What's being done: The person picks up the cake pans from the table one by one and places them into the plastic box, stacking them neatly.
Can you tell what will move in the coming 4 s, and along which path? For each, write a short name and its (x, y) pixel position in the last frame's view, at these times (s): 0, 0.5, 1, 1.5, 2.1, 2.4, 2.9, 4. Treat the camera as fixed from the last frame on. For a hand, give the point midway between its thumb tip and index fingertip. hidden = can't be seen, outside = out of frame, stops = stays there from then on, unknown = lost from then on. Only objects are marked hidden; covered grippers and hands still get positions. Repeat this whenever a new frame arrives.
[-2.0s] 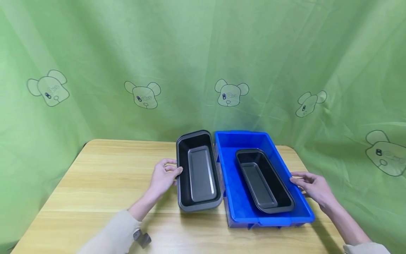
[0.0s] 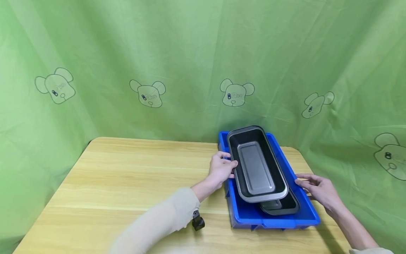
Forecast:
dark metal loaf pan: (256, 164) (261, 166) (266, 169) (268, 172) (269, 175) (269, 176) (270, 178) (268, 181)
left hand: (244, 159) (249, 160) (254, 163) (257, 166) (259, 167) (260, 168) (263, 168) unknown

